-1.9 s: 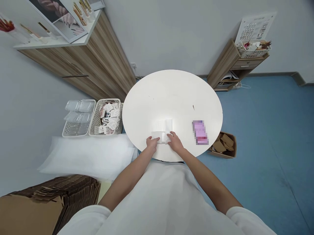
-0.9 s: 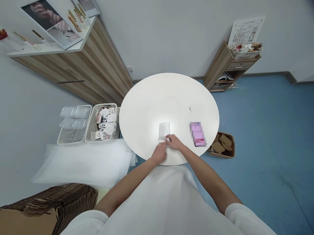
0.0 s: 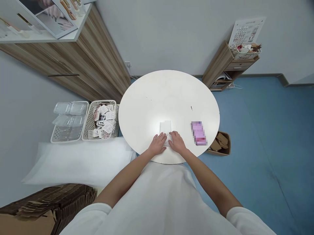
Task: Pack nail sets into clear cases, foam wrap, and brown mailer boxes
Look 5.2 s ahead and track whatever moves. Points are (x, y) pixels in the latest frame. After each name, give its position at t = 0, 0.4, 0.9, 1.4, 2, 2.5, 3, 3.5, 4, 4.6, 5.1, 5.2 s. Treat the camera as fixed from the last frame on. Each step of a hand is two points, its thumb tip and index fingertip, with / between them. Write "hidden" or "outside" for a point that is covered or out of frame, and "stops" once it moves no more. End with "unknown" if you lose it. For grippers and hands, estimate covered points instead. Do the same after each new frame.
white foam-wrapped nail case: (165, 133) (165, 133) (166, 139) (164, 138) (165, 138) (164, 138) (145, 129) (131, 122) stops
left hand: (165, 148)/(168, 138) (165, 149)/(169, 138) (164, 148)/(164, 145) (161, 141)/(157, 136) (161, 142)/(160, 139) (158, 141)/(157, 141) (140, 132)/(140, 131) (127, 128)/(126, 124) (127, 128)/(126, 124) (127, 133)/(122, 127) (128, 159)/(129, 155) (129, 170)/(128, 165)
right hand: (169, 141)/(168, 134) (170, 147)/(165, 136) (168, 145)/(168, 146) (170, 139)/(172, 133) (169, 147)/(168, 138) (170, 139)/(170, 138) (150, 130)/(151, 130) (136, 126)/(135, 122) (135, 127)/(135, 122) (143, 134)/(144, 128) (147, 149)/(146, 148) (141, 154)/(141, 154)

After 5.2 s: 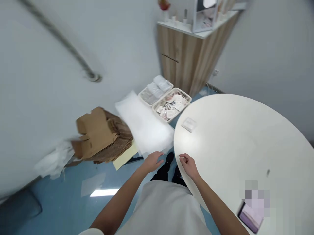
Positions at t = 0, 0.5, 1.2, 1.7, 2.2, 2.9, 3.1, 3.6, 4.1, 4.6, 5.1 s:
brown cardboard mailer box: (93, 133) (93, 133) (94, 133) (86, 132) (76, 134) (174, 146) (204, 159) (215, 169) (212, 161) (211, 160) (210, 157)
left hand: (163, 159)/(164, 154) (105, 158)/(105, 152) (97, 155)/(95, 146) (87, 153)/(90, 146) (86, 156)/(71, 146) (158, 151)/(154, 142) (186, 160)/(185, 155) (193, 157)/(193, 157) (193, 152)/(193, 149) (190, 174)/(197, 168) (192, 164)/(194, 167)
right hand: (179, 157)/(178, 156) (128, 149)/(125, 143) (112, 132)/(112, 130) (94, 130)/(96, 130) (80, 131)/(86, 129) (202, 168)/(203, 160) (234, 191)/(233, 183) (236, 198)/(235, 194) (218, 189)/(227, 181) (227, 172)/(235, 166) (223, 168)/(226, 157)

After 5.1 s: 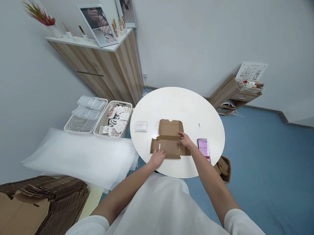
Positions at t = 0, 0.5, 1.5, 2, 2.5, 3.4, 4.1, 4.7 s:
left hand: (162, 156)/(165, 158) (160, 154)/(168, 141) (162, 160)/(155, 143) (156, 153)/(154, 146) (156, 149)/(156, 149) (161, 162)/(160, 141) (163, 159)/(160, 139) (163, 158)/(160, 139)
right hand: (180, 142)/(179, 133) (183, 150)/(177, 141) (172, 161)/(171, 143) (171, 161)/(171, 144) (170, 167)/(169, 147) unknown

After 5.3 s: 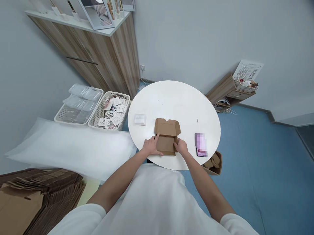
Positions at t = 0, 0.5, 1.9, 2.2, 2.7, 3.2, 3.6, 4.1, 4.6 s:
white foam-wrapped nail case: (140, 119) (140, 119) (140, 119) (140, 119) (140, 119) (140, 119) (140, 119) (140, 121) (145, 123)
brown cardboard mailer box: (167, 137) (166, 136) (173, 135) (173, 135) (174, 135) stops
left hand: (162, 155)/(159, 133) (161, 154)/(159, 134) (165, 149)/(163, 136) (166, 150)/(162, 136) (168, 151)/(163, 135) (169, 154)/(161, 136) (143, 133)/(136, 128) (135, 121)/(135, 120) (140, 125)/(140, 121)
right hand: (175, 143)/(176, 144) (174, 143)/(175, 144) (180, 152)/(182, 149) (180, 151)/(182, 146) (181, 152)/(183, 144) (182, 152)/(188, 141) (163, 137)/(164, 128) (144, 121)/(145, 120) (148, 124)/(148, 121)

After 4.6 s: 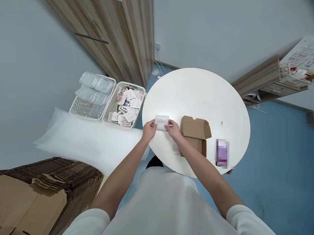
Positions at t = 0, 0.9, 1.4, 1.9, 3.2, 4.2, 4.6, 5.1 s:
white foam-wrapped nail case: (161, 123) (191, 144) (189, 142) (190, 143) (190, 143) hidden hidden hidden
brown cardboard mailer box: (195, 136) (195, 136) (195, 136) (195, 136) (197, 134) (195, 145) stops
left hand: (156, 125)/(156, 120) (191, 151)/(189, 143) (191, 154)/(189, 146) (184, 160)/(181, 141) (186, 151)/(181, 137) (187, 154)/(186, 138) (182, 157)/(179, 141) (184, 148)/(180, 141)
right hand: (166, 125)/(165, 121) (200, 150)/(199, 143) (198, 149)/(196, 147) (211, 156)/(209, 146) (223, 129)/(207, 126) (208, 155)/(209, 141) (208, 164)/(210, 146) (204, 154)/(206, 144)

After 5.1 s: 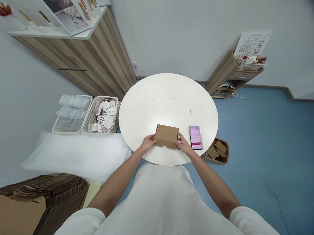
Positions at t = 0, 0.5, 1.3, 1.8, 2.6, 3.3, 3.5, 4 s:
brown cardboard mailer box: (166, 136) (168, 136) (176, 136) (174, 135) (168, 137) (168, 139) (169, 141) (167, 142)
left hand: (157, 140)/(155, 136) (158, 142)/(157, 135) (164, 136)/(165, 136) (163, 134)/(160, 134) (161, 136)/(161, 129) (161, 136)/(161, 132) (162, 140)/(161, 133) (158, 140)/(158, 137)
right hand: (175, 141)/(178, 133) (179, 141)/(180, 134) (184, 136)/(182, 130) (183, 129)/(183, 135) (182, 134)/(179, 131) (183, 139)/(181, 137) (182, 142)/(181, 137) (180, 143)/(180, 137)

